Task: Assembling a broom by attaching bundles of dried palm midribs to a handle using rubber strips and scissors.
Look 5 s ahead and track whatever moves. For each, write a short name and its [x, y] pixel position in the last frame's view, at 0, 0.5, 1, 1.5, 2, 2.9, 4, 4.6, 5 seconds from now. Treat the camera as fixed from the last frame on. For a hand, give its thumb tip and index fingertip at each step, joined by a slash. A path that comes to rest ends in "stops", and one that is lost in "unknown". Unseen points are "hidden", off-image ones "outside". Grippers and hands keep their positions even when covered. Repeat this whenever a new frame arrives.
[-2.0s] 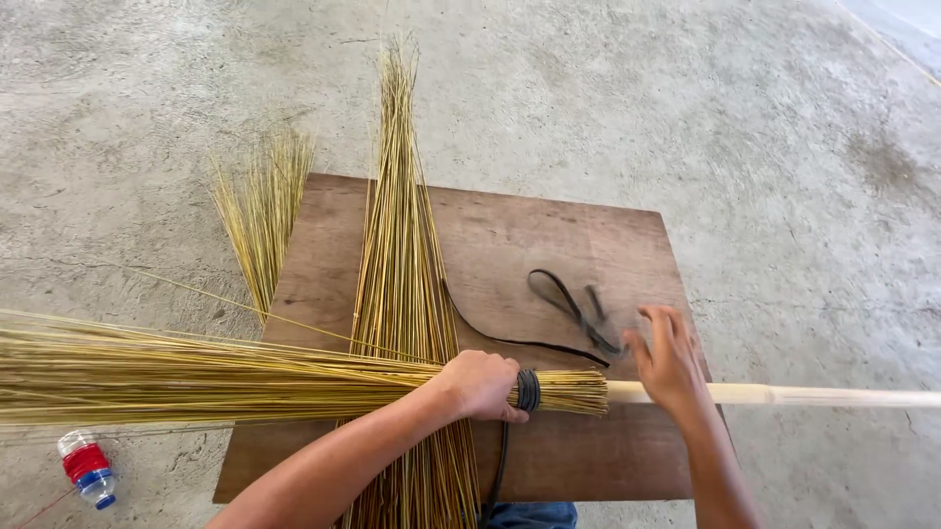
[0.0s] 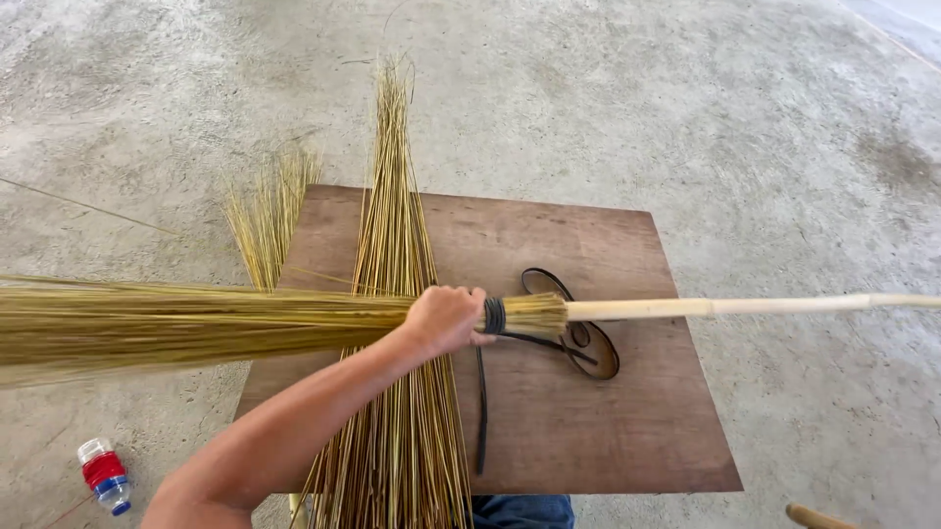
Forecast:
palm midrib broom with wooden handle: [397, 319] [377, 307] [373, 306] [375, 306] [378, 306] [377, 304] [380, 312] [379, 312] [389, 291]
pair of bamboo poles: hidden hidden [833, 496] [852, 477] [875, 435] [781, 303] [706, 341] [707, 345] [693, 331]
black rubber binding strip: [493, 314] [472, 307] [469, 302] [465, 302] [466, 303] [465, 299] [465, 309] [465, 308] [481, 292]
left hand: [494, 349]/[459, 313] [472, 338]/[444, 301] [470, 332]/[442, 298] [467, 328]/[440, 294] [468, 332]/[438, 293] [468, 327]/[439, 294] [468, 334]/[438, 298] [467, 335]/[438, 300] [479, 322]/[448, 287]

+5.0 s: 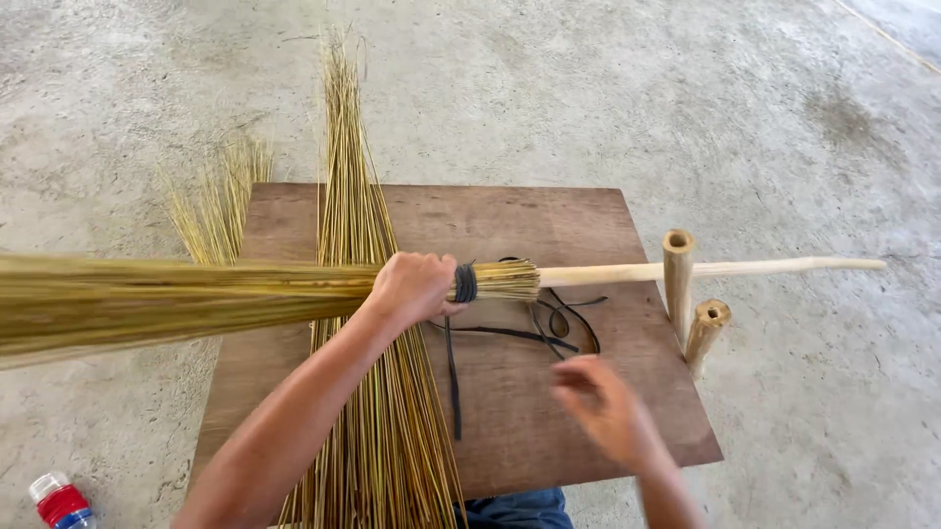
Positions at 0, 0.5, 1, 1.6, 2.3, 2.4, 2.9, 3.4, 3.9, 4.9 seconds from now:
palm midrib broom with wooden handle: [368, 288] [388, 290] [415, 312] [406, 315] [402, 312] [401, 313] [400, 314] [392, 313] [382, 308] [383, 310]
black rubber binding strip: [465, 282] [489, 284] [510, 300] [496, 303] [494, 301] [494, 301] [495, 302] [488, 300] [471, 300] [481, 316]
left hand: [464, 314]/[429, 279] [474, 308]/[449, 288] [472, 302]/[467, 283] [470, 315]/[466, 286] [473, 315]/[458, 295] [471, 318]/[457, 298] [468, 312]/[457, 296] [479, 326]/[453, 299] [472, 327]/[443, 294] [493, 326]/[483, 280]
right hand: [558, 394]/[559, 373] [439, 229]/[451, 246] [436, 286]/[426, 281] [460, 270]/[447, 276] [510, 280]/[478, 273] [502, 280]/[478, 278] [482, 267]/[471, 267] [518, 133]/[506, 146] [501, 208]/[492, 221] [471, 377]/[467, 370]

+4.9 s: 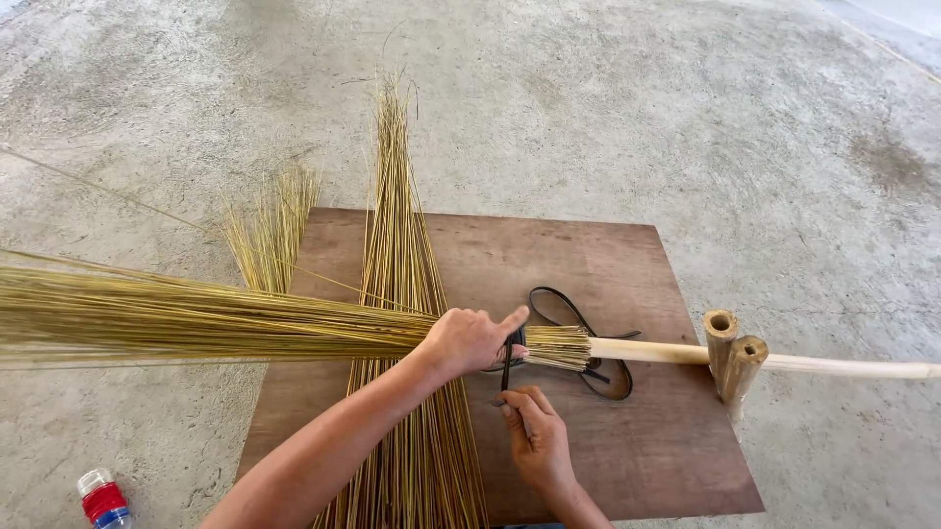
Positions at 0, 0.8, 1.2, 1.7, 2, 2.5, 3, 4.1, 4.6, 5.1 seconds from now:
palm midrib broom with wooden handle: [419, 335] [426, 331] [420, 316] [418, 310] [411, 301] [417, 302] [421, 311] [412, 311] [412, 318] [408, 317]
black rubber binding strip: [515, 344] [527, 337] [516, 322] [515, 320] [509, 314] [513, 310] [517, 318] [509, 318] [511, 323] [503, 322]
left hand: [527, 354]/[517, 308] [532, 355]/[505, 317] [527, 344]/[477, 318] [532, 329]/[470, 325] [523, 327]/[465, 318] [528, 325]/[470, 316] [534, 323]/[472, 321] [530, 322]/[493, 311] [525, 324]/[507, 307] [519, 329]/[497, 305]
right hand: [504, 405]/[500, 398] [568, 364]/[554, 381] [579, 417]/[562, 428] [499, 381]/[501, 394] [500, 433]/[506, 447] [542, 436]/[527, 446] [509, 339]/[506, 352] [496, 285]/[501, 276] [489, 280]/[490, 271] [493, 403]/[482, 390]

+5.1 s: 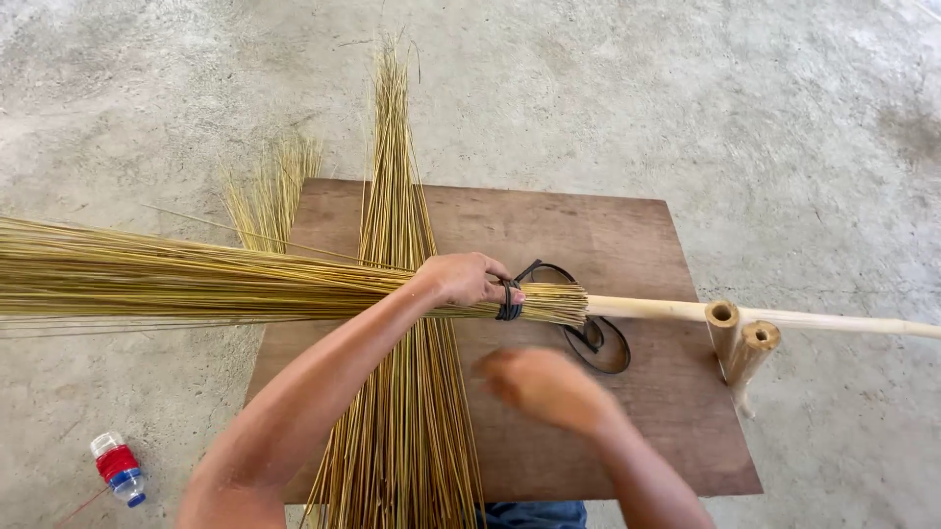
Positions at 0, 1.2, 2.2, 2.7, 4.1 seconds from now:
palm midrib broom with wooden handle: [412, 294] [422, 309] [426, 325] stops
left hand: [525, 307]/[503, 282] [535, 326]/[477, 314] [512, 315]/[496, 311] [511, 314]/[502, 305] [504, 338]/[494, 296]
right hand: [497, 381]/[487, 368] [519, 240]/[516, 240] [506, 330]/[504, 326] [507, 326]/[515, 318] [525, 344]/[520, 291]

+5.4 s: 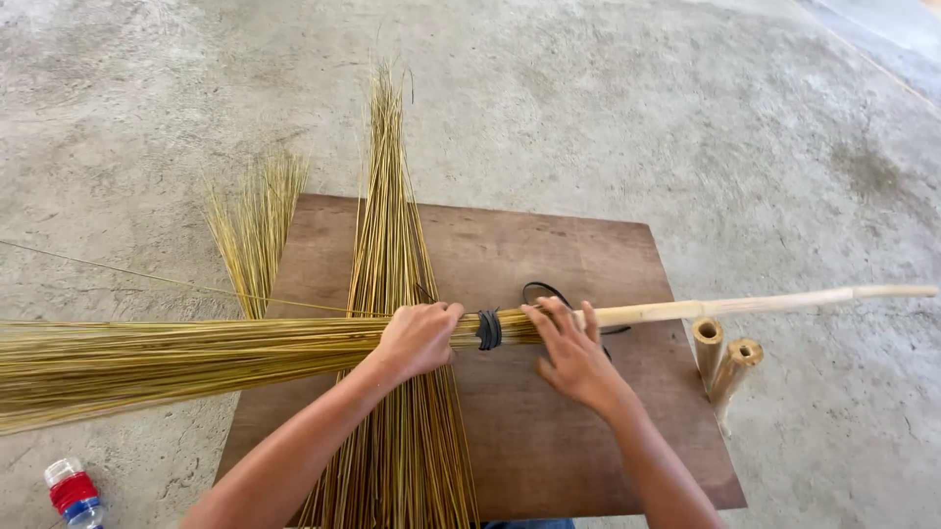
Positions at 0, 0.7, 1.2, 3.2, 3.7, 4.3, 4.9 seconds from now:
palm midrib broom with wooden handle: [397, 338] [392, 340] [395, 293] [228, 278] [317, 364] [364, 358] [310, 369]
black rubber binding strip: [488, 329] [486, 331] [495, 292] [273, 317] [381, 427] [422, 414] [375, 435]
left hand: [444, 346]/[442, 325] [451, 359]/[447, 322] [446, 287]/[459, 267] [286, 343]/[292, 271] [396, 445]/[394, 360] [407, 449]/[437, 340] [356, 388]/[346, 347]
right hand: [538, 361]/[523, 303] [755, 312]/[726, 293] [738, 303]/[729, 294] unknown

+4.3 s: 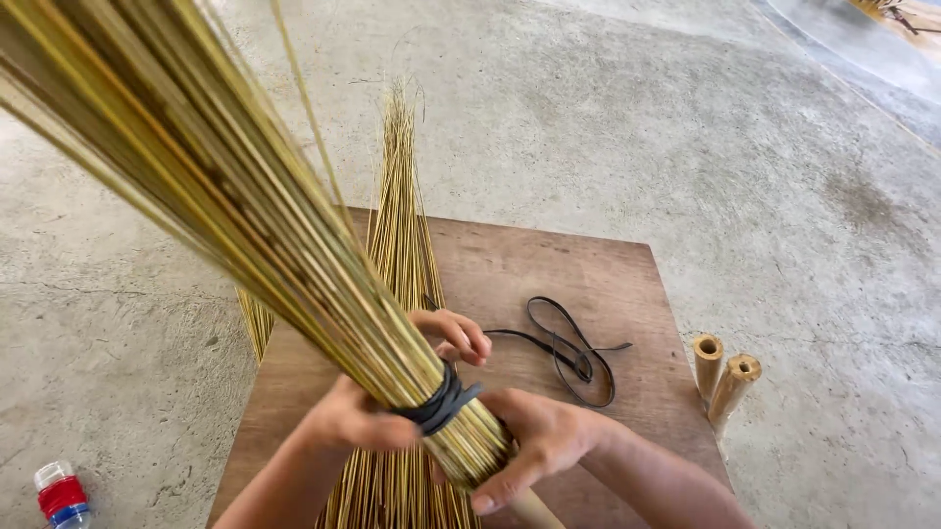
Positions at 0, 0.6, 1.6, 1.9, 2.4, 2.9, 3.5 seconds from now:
palm midrib broom with wooden handle: [385, 345] [332, 353] [318, 373] [319, 390] [326, 378] [315, 364] [397, 212]
black rubber binding strip: [437, 401] [390, 420] [376, 433] [377, 456] [381, 435] [371, 425] [457, 241]
left hand: [429, 426]/[458, 330] [378, 371]/[370, 333] [355, 368]/[352, 336] [348, 455]/[372, 377] [379, 402]/[371, 362] [364, 384]/[358, 339] [365, 284]/[274, 233]
right hand: [486, 511]/[444, 452] [399, 492]/[398, 461] [379, 497]/[368, 447] [394, 524]/[372, 472] [383, 494]/[389, 460] [449, 525]/[434, 453] [610, 342]/[635, 316]

